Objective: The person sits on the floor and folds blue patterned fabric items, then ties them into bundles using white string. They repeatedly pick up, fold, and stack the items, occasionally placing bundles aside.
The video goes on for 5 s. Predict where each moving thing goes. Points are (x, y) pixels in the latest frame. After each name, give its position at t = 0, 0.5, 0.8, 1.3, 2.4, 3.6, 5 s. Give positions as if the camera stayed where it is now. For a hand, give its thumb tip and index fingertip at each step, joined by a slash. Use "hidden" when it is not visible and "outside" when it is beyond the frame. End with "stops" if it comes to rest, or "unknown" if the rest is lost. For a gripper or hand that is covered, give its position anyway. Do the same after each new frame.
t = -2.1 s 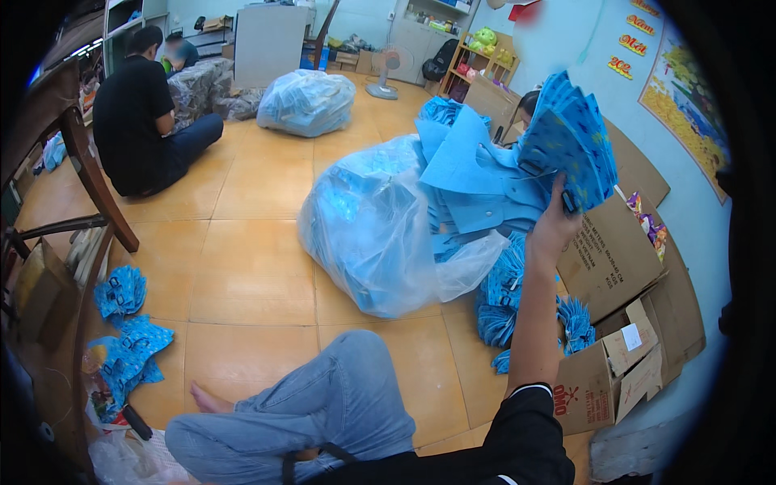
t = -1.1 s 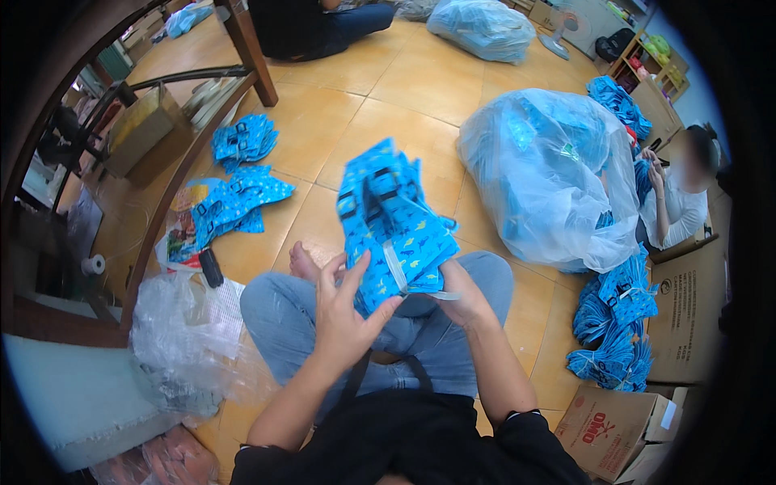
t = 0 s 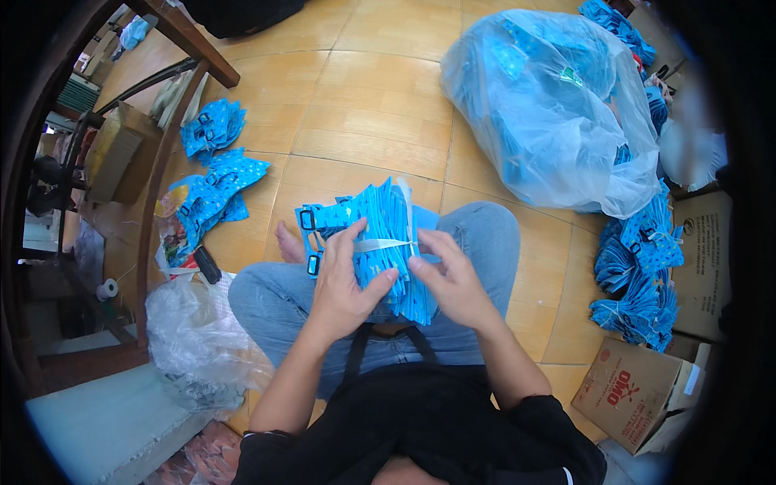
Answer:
bundle of blue patterned fabric pieces: (376, 249) (385, 242) (384, 245) (380, 248) (387, 249) (357, 257) (378, 251)
white string: (398, 242) (408, 240) (421, 243) (419, 253) (458, 241) (223, 312) hidden
left hand: (395, 273)/(361, 221) (410, 277)/(376, 224) (411, 284)/(377, 229) (416, 294)/(380, 238) (425, 302)/(402, 241) (447, 283)/(407, 216) (423, 313)/(394, 274)
right hand: (414, 262)/(417, 226) (438, 229)/(429, 208) (448, 235)/(442, 224) (437, 254)/(441, 249) (538, 214)/(535, 210) outside (402, 267)/(448, 215)

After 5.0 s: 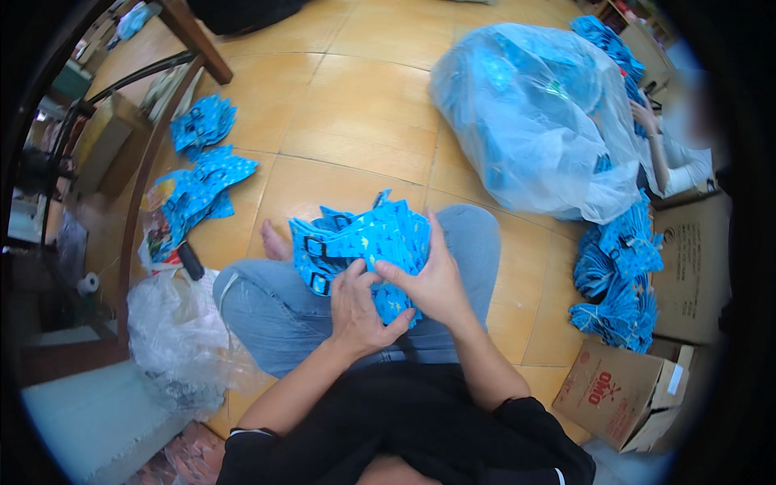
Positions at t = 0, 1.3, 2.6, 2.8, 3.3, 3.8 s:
bundle of blue patterned fabric pieces: (366, 249) (417, 180) (286, 322) (320, 227) stops
left hand: (408, 311)/(381, 272) (310, 278)/(344, 272) (267, 151)/(310, 174) (301, 176)/(317, 182) (286, 192)/(282, 191) (344, 250)/(334, 240)
right hand: (388, 264)/(433, 216) (501, 220)/(459, 194) (417, 191)/(395, 161) (384, 185)/(373, 166) (376, 200)/(375, 184) (386, 201)/(385, 195)

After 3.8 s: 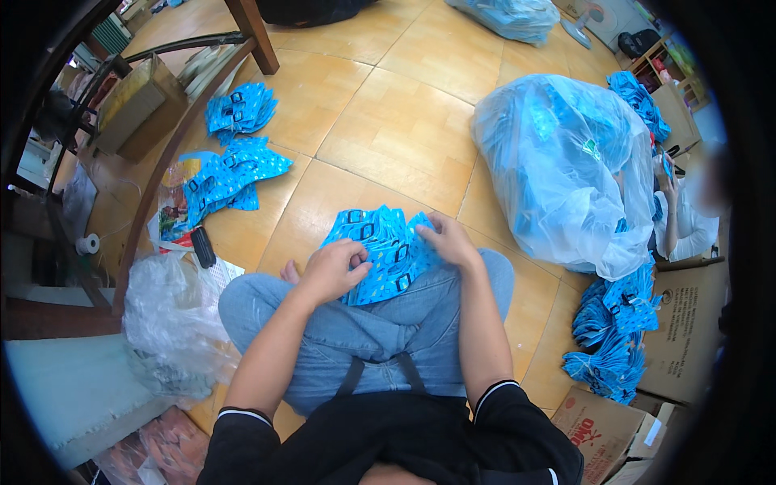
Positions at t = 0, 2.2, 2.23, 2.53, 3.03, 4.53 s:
blue patterned fabric piece with buckles: (390, 264) (381, 249) (380, 249) (361, 249) (356, 262) (387, 307)
left hand: (371, 269)/(362, 257) (307, 296)/(298, 253) (307, 299)/(298, 254) (342, 301)/(352, 267) (356, 304)/(369, 266) (375, 301)/(382, 278)
right hand: (417, 227)/(416, 221) (455, 256)/(453, 225) (455, 255)/(454, 224) (437, 245)/(449, 219) (399, 269)/(385, 255) (408, 269)/(392, 262)

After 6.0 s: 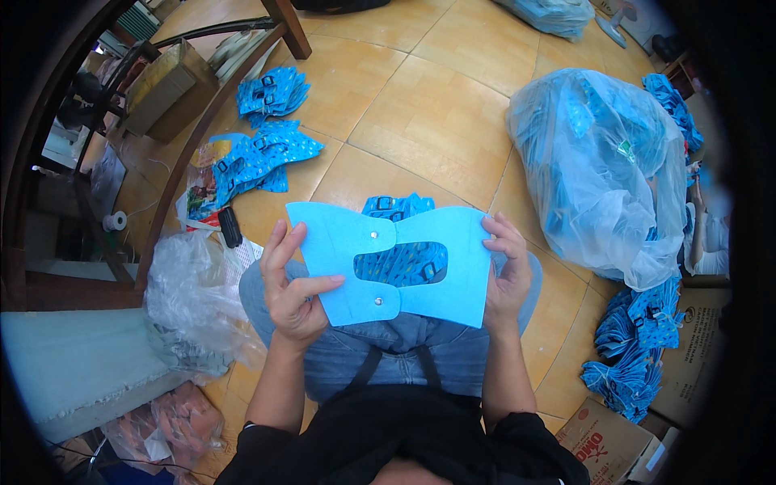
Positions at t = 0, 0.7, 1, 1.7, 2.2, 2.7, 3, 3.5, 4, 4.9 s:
blue patterned fabric piece with buckles: (394, 264) (399, 236) (411, 223) (431, 166) stops
blue patterned fabric piece with buckles: hidden hidden hidden (409, 259) (438, 256) (412, 264) (408, 288) (388, 258) (395, 269) (408, 233)
left hand: (347, 280)/(339, 279) (334, 252)/(322, 231) (347, 247)/(342, 223) (448, 405)/(530, 463) (495, 420)/(575, 430) (383, 282)/(400, 261) (400, 278)/(416, 266) (354, 249)/(372, 229) (399, 292)/(417, 280) (336, 259)/(329, 237)
right hand: (478, 249)/(484, 245) (478, 249)/(478, 240) (486, 232)/(480, 223) (436, 248)/(432, 219) (457, 258)/(481, 219) (409, 293)/(419, 246) (437, 262)/(427, 249) (396, 303)/(417, 251) (450, 258)/(428, 255) (482, 244)/(481, 219)

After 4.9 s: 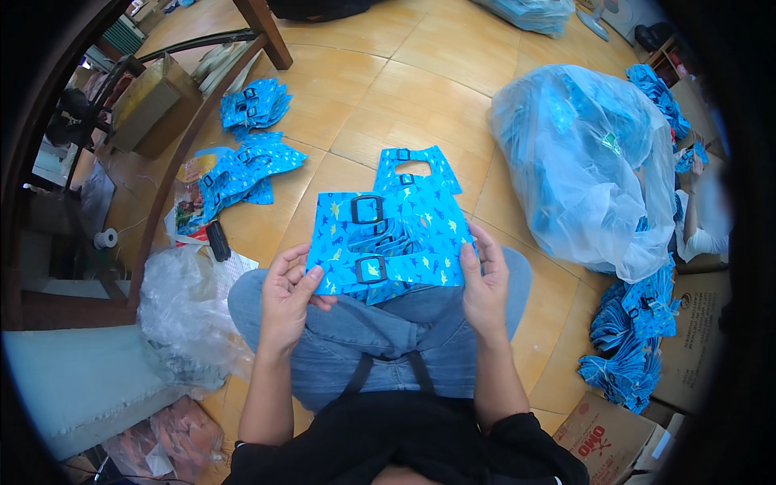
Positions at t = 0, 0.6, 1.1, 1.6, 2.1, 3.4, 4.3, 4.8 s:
blue patterned fabric piece with buckles: (390, 240) (391, 237) (397, 234) (395, 245) (371, 270) (405, 173) (417, 174) (417, 174)
blue patterned fabric piece with buckles: hidden hidden hidden hidden hidden hidden (399, 262) (392, 244)
left hand: (320, 270)/(312, 248) (326, 289)/(317, 246) (316, 281)/(316, 251) (310, 278)/(305, 247) (306, 270)/(306, 256) (313, 248)/(319, 234) (383, 282)/(371, 273) (310, 246)/(311, 240)
right hand: (465, 247)/(464, 222) (479, 243)/(478, 222) (483, 243)/(483, 221) (476, 256)/(481, 236) (457, 266)/(467, 258) (474, 191)/(466, 176) (439, 189)/(441, 181) (461, 246)/(454, 227)

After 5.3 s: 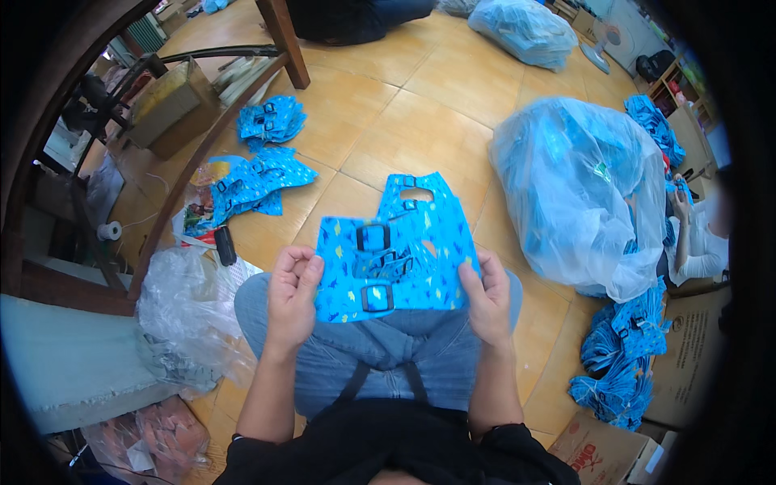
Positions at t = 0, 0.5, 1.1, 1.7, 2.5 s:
blue patterned fabric piece with buckles: (394, 263) (392, 277) (395, 277) (394, 284) (392, 307)
left hand: (314, 261)/(318, 258) (327, 257)/(332, 260) (377, 284)/(386, 263) (360, 271)/(372, 255) (383, 290)/(390, 272)
right hand: (462, 269)/(456, 257) (449, 260)/(441, 253) (400, 279)/(416, 243) (404, 286)/(410, 250) (410, 289)/(407, 259)

